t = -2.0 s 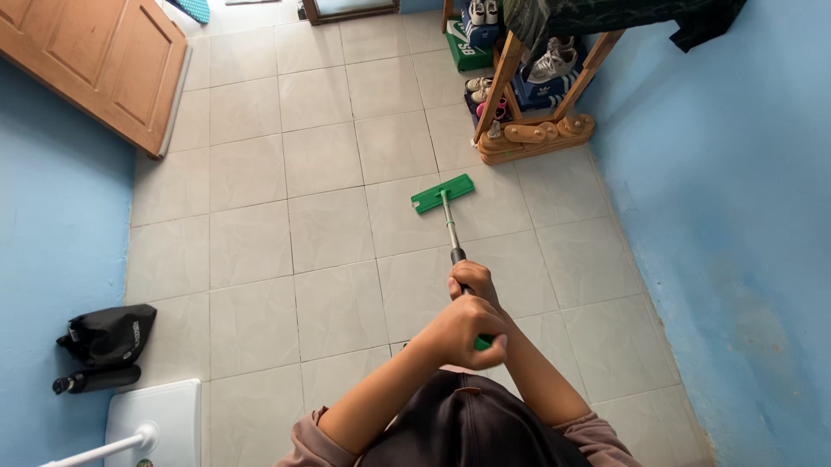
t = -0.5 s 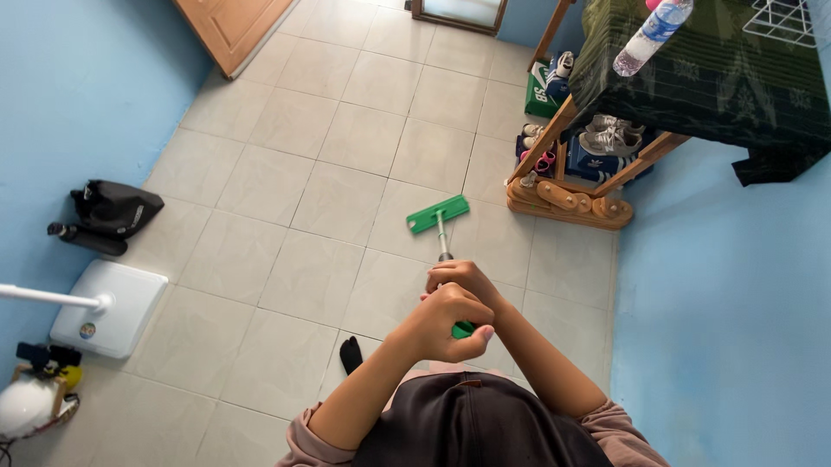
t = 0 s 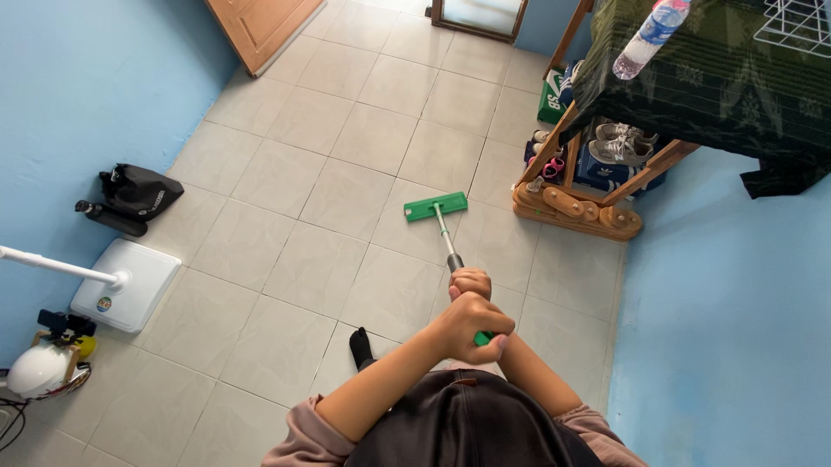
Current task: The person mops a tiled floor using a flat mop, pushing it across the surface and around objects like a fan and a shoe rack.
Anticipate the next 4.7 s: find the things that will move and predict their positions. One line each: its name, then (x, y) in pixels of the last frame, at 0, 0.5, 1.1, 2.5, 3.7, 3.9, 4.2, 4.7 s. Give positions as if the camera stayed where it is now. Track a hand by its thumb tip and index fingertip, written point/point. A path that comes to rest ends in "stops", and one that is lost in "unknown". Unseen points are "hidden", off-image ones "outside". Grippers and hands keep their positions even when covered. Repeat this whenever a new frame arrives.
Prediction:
green flat mop with metal handle: (444, 232) (442, 238) (425, 174) (405, 16) (406, 5) (397, 14) (382, 33) (337, 62)
left hand: (499, 341)/(492, 339) (501, 334)/(494, 333) (467, 281)/(454, 286) (431, 78)/(422, 76) (445, 79)/(444, 84) (445, 58)/(437, 66) (427, 99)/(424, 102) (352, 122)/(346, 129)
right hand: (451, 288)/(457, 295) (438, 295)/(454, 302) (428, 239)/(439, 249) (404, 87)/(412, 91) (414, 75)/(422, 77) (409, 87)/(426, 87) (398, 99)/(411, 100) (330, 140)/(346, 141)

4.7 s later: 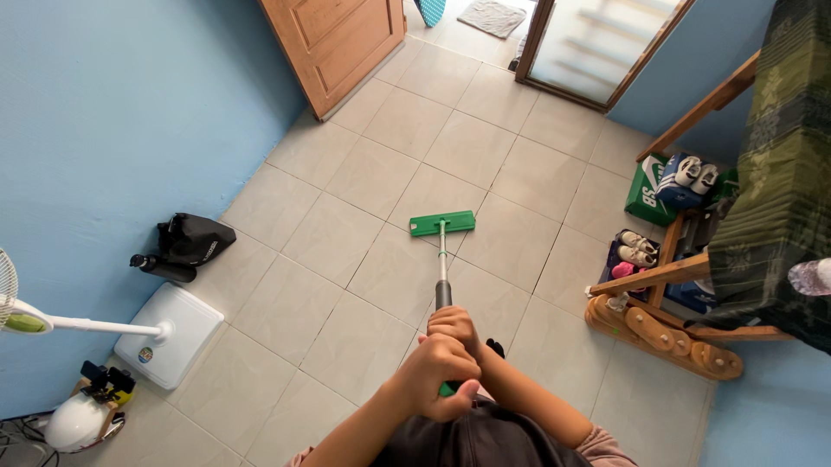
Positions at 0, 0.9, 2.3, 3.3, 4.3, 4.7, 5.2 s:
green flat mop with metal handle: (443, 253) (374, 266) (337, 131) (245, 86) (339, 11) outside outside
left hand: (464, 383)/(454, 386) (292, 357)/(299, 362) (266, 184)/(268, 191) (178, 138)/(181, 145) (282, 46)/(281, 53) (312, 13)/(311, 18) outside
right hand: (419, 334)/(437, 336) (329, 311)/(342, 304) (312, 184)/(321, 180) (235, 142)/(241, 140) (318, 69)/(320, 65) (339, 36)/(343, 33) (358, 1)/outside

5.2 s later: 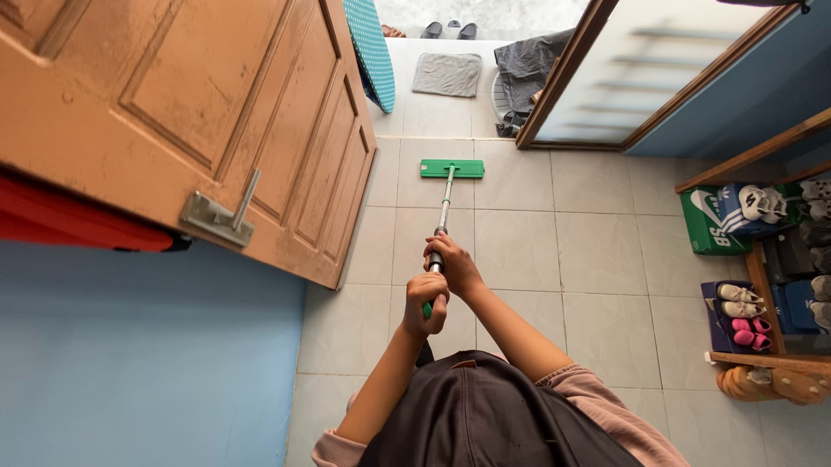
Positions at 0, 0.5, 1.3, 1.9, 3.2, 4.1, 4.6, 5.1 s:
green flat mop with metal handle: (445, 201) (443, 164) (457, 113) (458, 98) (459, 111) (439, 226) (469, 343) outside
left hand: (443, 301)/(439, 304) (436, 261)/(431, 261) (463, 182)/(460, 185) (465, 165)/(463, 169) (457, 162)/(458, 169) (442, 336)/(443, 346) outside outside
right hand: (428, 260)/(430, 254) (424, 230)/(427, 226) (445, 184)/(445, 169) (441, 151)/(444, 154) (432, 157)/(442, 159) (409, 284)/(420, 274) (423, 384)/(434, 381) outside

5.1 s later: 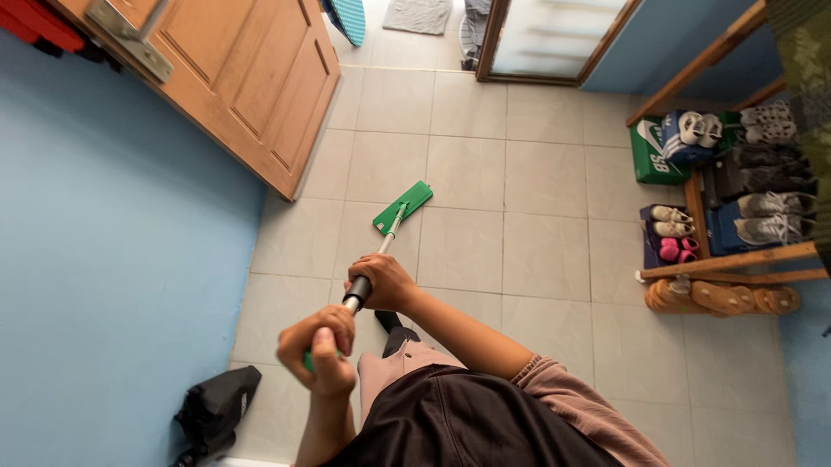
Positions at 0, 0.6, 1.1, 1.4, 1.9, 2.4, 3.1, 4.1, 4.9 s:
green flat mop with metal handle: (391, 235) (525, 311) (523, 230) (488, 217) (424, 224) (435, 270) (434, 230) (383, 92) (400, 7)
left hand: (330, 331)/(340, 346) (418, 398)/(430, 412) (443, 309)/(438, 330) (402, 303)/(399, 323) (341, 333)/(342, 357) (447, 401)/(431, 408) (451, 364)/(438, 369) (383, 198)/(372, 201) (409, 71)/(401, 77)
right hand: (347, 286)/(360, 285) (441, 333)/(456, 333) (461, 272)/(467, 269) (429, 272)/(437, 273) (372, 290)/(382, 287) (405, 328)/(414, 316) (411, 309)/(427, 316) (369, 174)/(379, 181) (396, 84)/(401, 77)

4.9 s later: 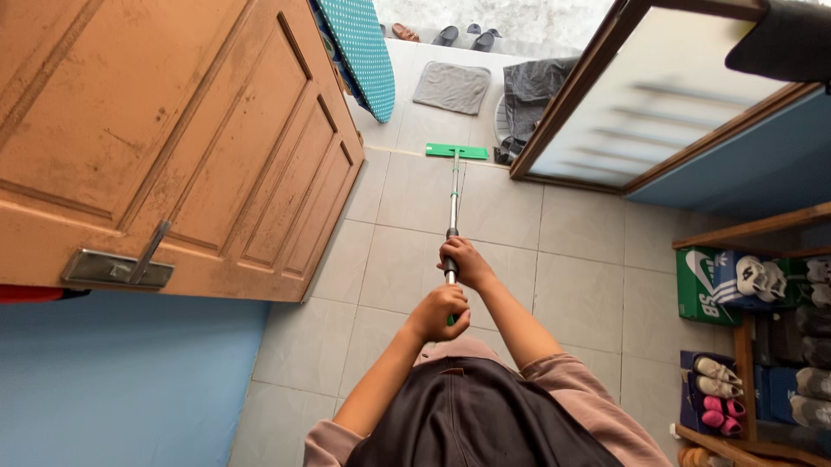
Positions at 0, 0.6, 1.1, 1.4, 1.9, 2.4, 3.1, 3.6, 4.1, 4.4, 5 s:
green flat mop with metal handle: (454, 196) (456, 180) (457, 189) (459, 181) (462, 191) (445, 242) (413, 314) (430, 224) (434, 222) (437, 212) (407, 306)
left hand: (467, 314)/(457, 320) (466, 282)/(454, 288) (462, 293)/(450, 301) (458, 280)/(448, 289) (462, 302)/(451, 309) (442, 388)/(424, 394) outside (409, 346)/(401, 349) (430, 342)/(415, 340) (419, 307)/(414, 312) (389, 438)/(384, 442)
right hand: (438, 265)/(444, 259) (445, 232)/(441, 227) (441, 243)/(440, 234) (445, 236)/(437, 225) (442, 248)/(441, 240) (423, 289)/(424, 281) (378, 368)/(386, 371) (400, 278)/(405, 280) (407, 274)/(419, 279) (404, 256)/(415, 261) (374, 354)/(385, 356)

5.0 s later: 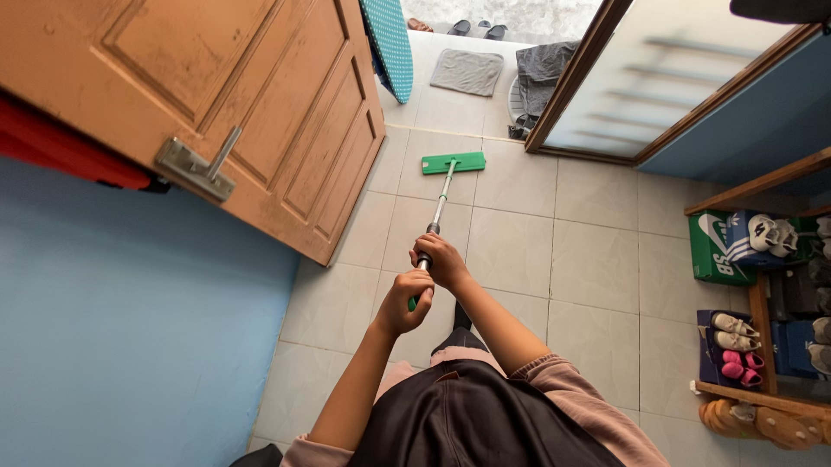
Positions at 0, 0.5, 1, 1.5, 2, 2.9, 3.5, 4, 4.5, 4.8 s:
green flat mop with metal handle: (443, 197) (401, 286) (398, 208) (356, 186) (340, 193) (381, 273) (371, 386) (365, 386) (363, 347) (365, 254)
left hand: (429, 293)/(425, 299) (399, 452)/(385, 442) (390, 330)/(384, 330) (334, 288)/(335, 285) (352, 264)/(333, 265) (436, 386)/(421, 382) outside outside (425, 456)/(423, 451) (386, 368)/(389, 366)
right hand: (411, 252)/(420, 255) (378, 353)/(394, 353) (378, 277)/(387, 277) (344, 233)/(356, 243) (355, 266)/(352, 237) (405, 421)/(397, 445) outside outside outside (342, 404)/(358, 419)

